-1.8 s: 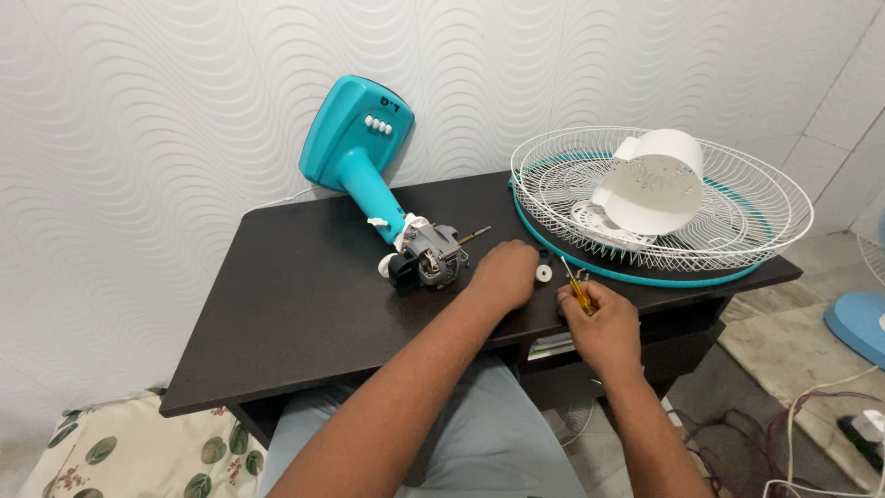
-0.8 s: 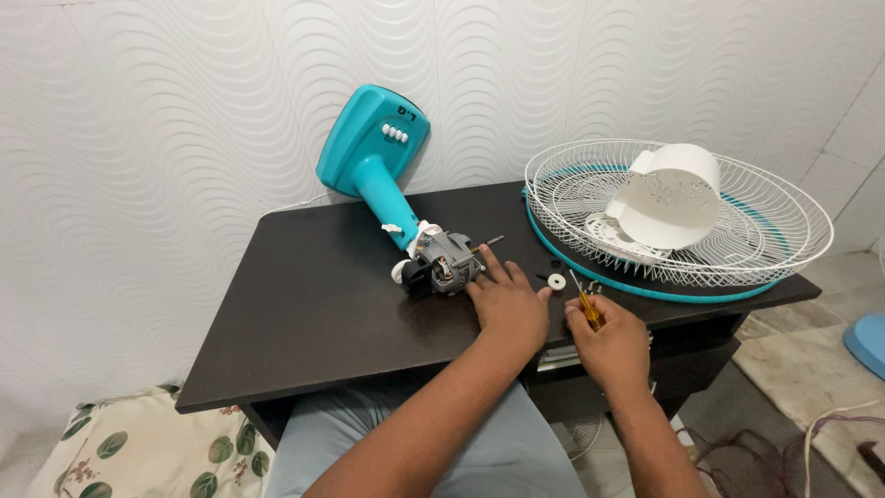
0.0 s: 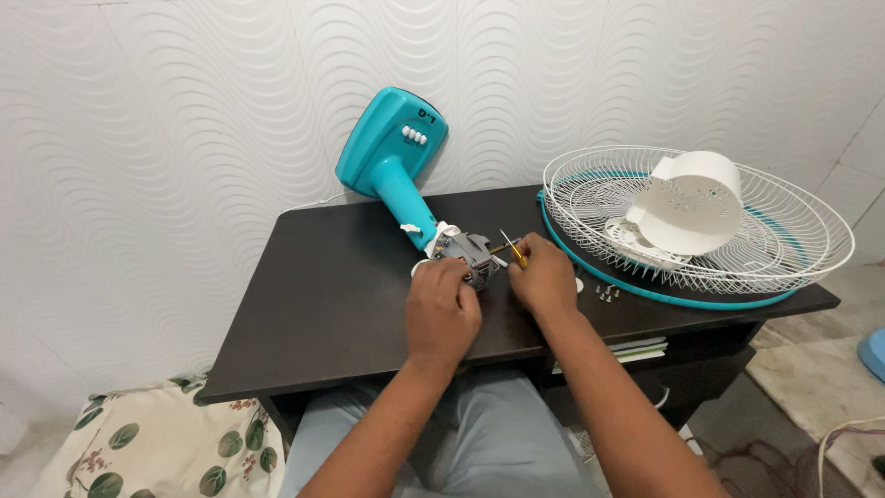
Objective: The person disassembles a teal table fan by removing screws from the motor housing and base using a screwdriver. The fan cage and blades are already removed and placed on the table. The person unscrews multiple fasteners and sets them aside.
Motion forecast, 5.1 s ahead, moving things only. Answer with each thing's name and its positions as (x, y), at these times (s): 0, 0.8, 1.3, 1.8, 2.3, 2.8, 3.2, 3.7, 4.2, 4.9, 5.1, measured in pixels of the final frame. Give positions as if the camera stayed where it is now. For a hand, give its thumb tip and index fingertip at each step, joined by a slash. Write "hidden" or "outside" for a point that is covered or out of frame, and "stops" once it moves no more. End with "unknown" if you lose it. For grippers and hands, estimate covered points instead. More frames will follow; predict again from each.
teal fan stand with black base plate: (393, 162) (393, 162) (393, 162) (393, 162) (393, 162) (393, 162) (393, 162) (393, 162) (393, 162) (377, 170) (368, 176)
grey metal fan motor: (466, 257) (462, 262) (462, 261) (463, 262) (464, 262) (464, 265) (468, 261) (466, 263) (464, 263) (478, 276) (475, 277)
yellow-handled screwdriver: (516, 252) (560, 241) (597, 260) (595, 258) (557, 277) (509, 286) (503, 288) (499, 289) (496, 282) (517, 277) (515, 277)
white plastic link arm: (498, 260) (532, 251) (570, 267) (558, 274) (557, 281) (556, 289) stops
left hand: (459, 282)/(465, 268) (425, 280)/(424, 263) (426, 279)/(425, 261) (427, 280)/(426, 263) (428, 280)/(425, 265) (424, 282)/(421, 262) (425, 279)/(418, 260) (422, 276)/(414, 262) (420, 279)/(415, 265) (424, 285)/(437, 282) (424, 290)/(440, 286)
right hand: (513, 264)/(522, 252) (551, 256)/(562, 244) (587, 268)/(599, 265) (587, 270)/(598, 264) (543, 286)/(551, 280) (524, 288)/(500, 297) (504, 300)/(492, 291) (497, 300)/(491, 287) (508, 291)/(494, 289) (479, 286)/(519, 271) (474, 288)/(517, 273)

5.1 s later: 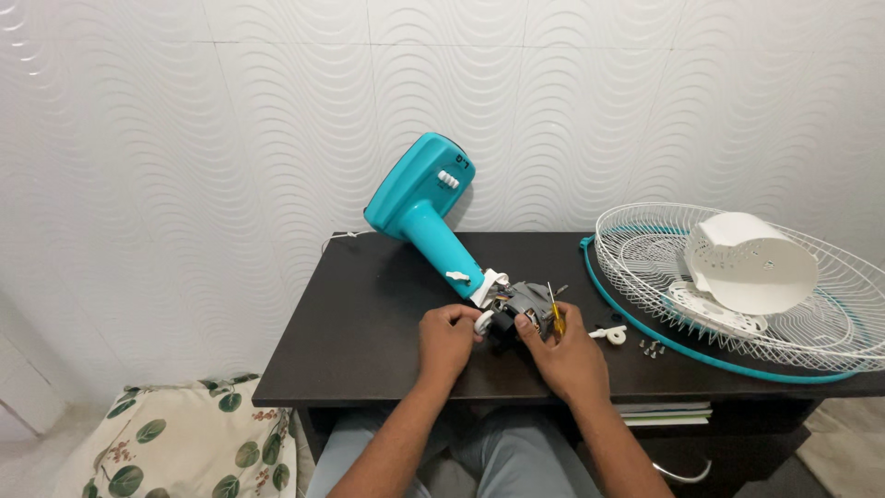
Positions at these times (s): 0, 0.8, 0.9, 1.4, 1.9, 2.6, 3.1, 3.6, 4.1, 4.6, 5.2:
teal fan stand with black base plate: (422, 206) (417, 211) (402, 214) (370, 240) (355, 246) (375, 252) (381, 256) (397, 256) stops
grey metal fan motor: (523, 311) (527, 301) (527, 301) (526, 286) (503, 267) (514, 252) stops
yellow-handled screwdriver: (557, 315) (569, 299) (567, 296) (556, 311) (541, 290) (516, 301) (504, 306) (504, 307) (475, 332) (497, 349) (500, 336)
left hand: (467, 318)/(482, 316) (485, 334)/(500, 310) (484, 336)/(500, 315) (397, 292)/(398, 271) (344, 268)/(308, 245) (369, 284)/(334, 287) (381, 290)/(346, 294) (373, 283)/(371, 300) (371, 288)/(370, 299) (371, 290)/(370, 299) (376, 302)/(380, 293)
right hand: (517, 321)/(558, 312) (502, 322)/(572, 312) (507, 323)/(570, 311) (531, 315)/(560, 298) (518, 301)/(544, 274) (507, 302)/(520, 312) (498, 310)/(511, 310) (497, 312)/(511, 310) (492, 333)/(473, 341) (486, 355)/(490, 350) (489, 339)/(494, 346)

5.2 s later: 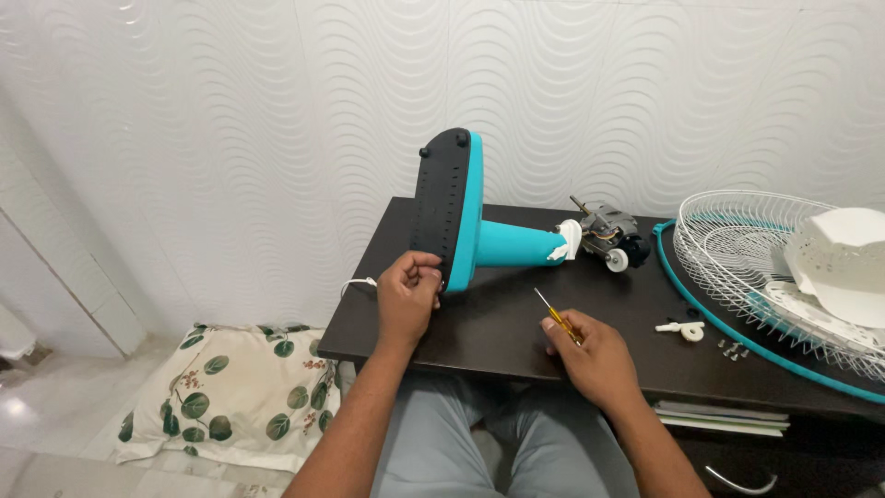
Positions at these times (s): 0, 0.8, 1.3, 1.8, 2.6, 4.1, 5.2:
teal fan stand with black base plate: (465, 225) (471, 214) (468, 213) (467, 210) (510, 234) stops
yellow-handled screwdriver: (560, 320) (558, 315) (554, 313) (565, 307) (564, 289) (597, 280) (576, 330)
left hand: (436, 272)/(440, 263) (434, 259)/(433, 265) (409, 218)/(401, 218) (435, 222)/(425, 223) (491, 302)/(441, 214) (485, 270)/(473, 252) (486, 271)/(474, 252)
right hand: (548, 322)/(551, 329) (546, 318)/(547, 334) (556, 317)/(548, 334) (554, 310)/(558, 326) (510, 293)/(553, 295) (610, 272)/(595, 294) (584, 326)/(576, 338)

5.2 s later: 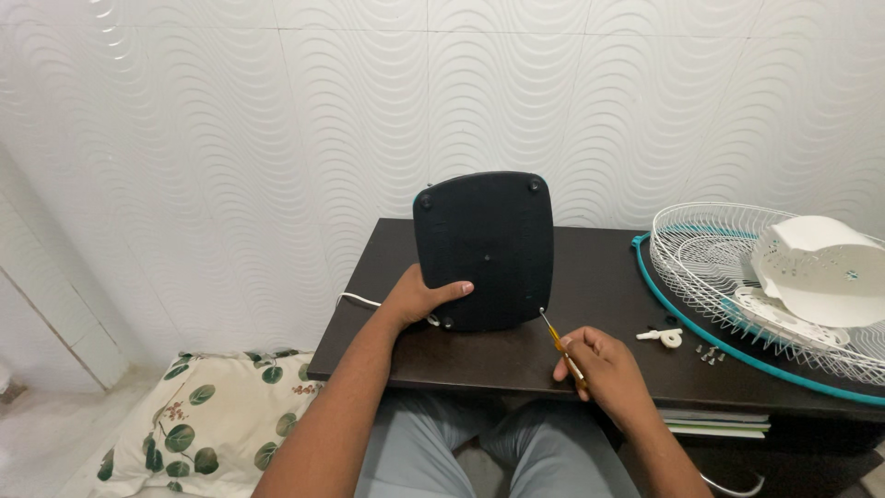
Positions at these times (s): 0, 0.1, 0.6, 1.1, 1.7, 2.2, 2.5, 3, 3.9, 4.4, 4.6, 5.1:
yellow-handled screwdriver: (559, 343) (560, 342) (561, 342) (568, 341) (557, 330) (564, 339) (556, 326) (563, 322) (560, 320) (557, 321) (557, 317) (558, 325)
right hand: (566, 339)/(560, 351) (567, 337)/(560, 350) (569, 338)/(562, 349) (571, 327)/(567, 342) (555, 340)/(566, 343) (559, 324)/(558, 334) (550, 334)/(560, 337) (567, 327)/(567, 333) (562, 327)/(563, 319) (557, 326)/(559, 320) (554, 324)/(560, 313) (561, 323)/(557, 344)

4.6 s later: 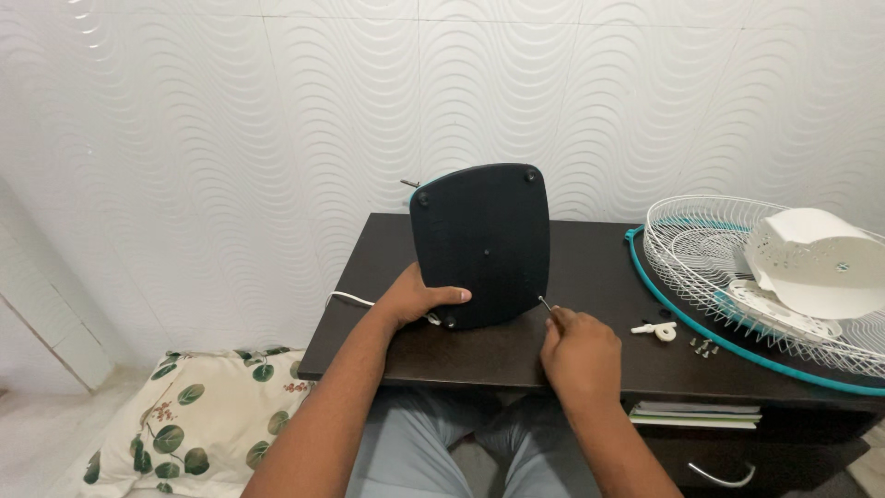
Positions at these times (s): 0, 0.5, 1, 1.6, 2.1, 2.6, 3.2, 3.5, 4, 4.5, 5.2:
yellow-handled screwdriver: (552, 311) (553, 319) (554, 311) (556, 314) (568, 325) (562, 326) (564, 325) (560, 315) (558, 317) (554, 309) (564, 317)
right hand: (549, 319)/(555, 307) (556, 317)/(552, 339) (558, 320)/(561, 320) (561, 325)/(555, 319) (556, 317)/(556, 321) (554, 319)/(558, 316) (562, 328)/(569, 310) (563, 321)/(550, 315) (556, 324)/(556, 325) (556, 313)/(564, 322) (558, 319)/(565, 312)

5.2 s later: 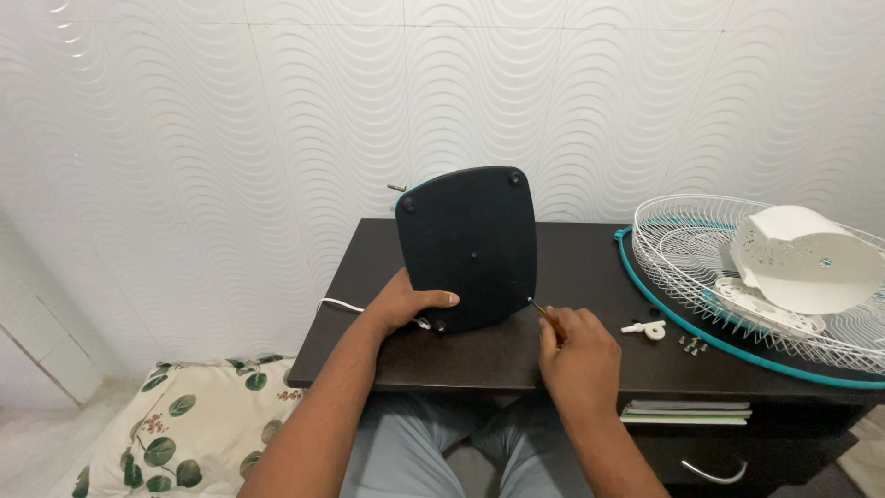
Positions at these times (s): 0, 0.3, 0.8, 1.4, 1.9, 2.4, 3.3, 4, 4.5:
yellow-handled screwdriver: (550, 318) (554, 321) (553, 324) (545, 314) (551, 327) (553, 325) (559, 320) (545, 300) (546, 294)
right hand: (544, 320)/(551, 312) (552, 312)/(563, 324) (546, 314)/(556, 334) (549, 307)/(545, 309) (538, 325)/(554, 330) (545, 323)/(561, 306) (556, 325)/(565, 319) (525, 300)/(540, 304) (531, 301)/(542, 302)

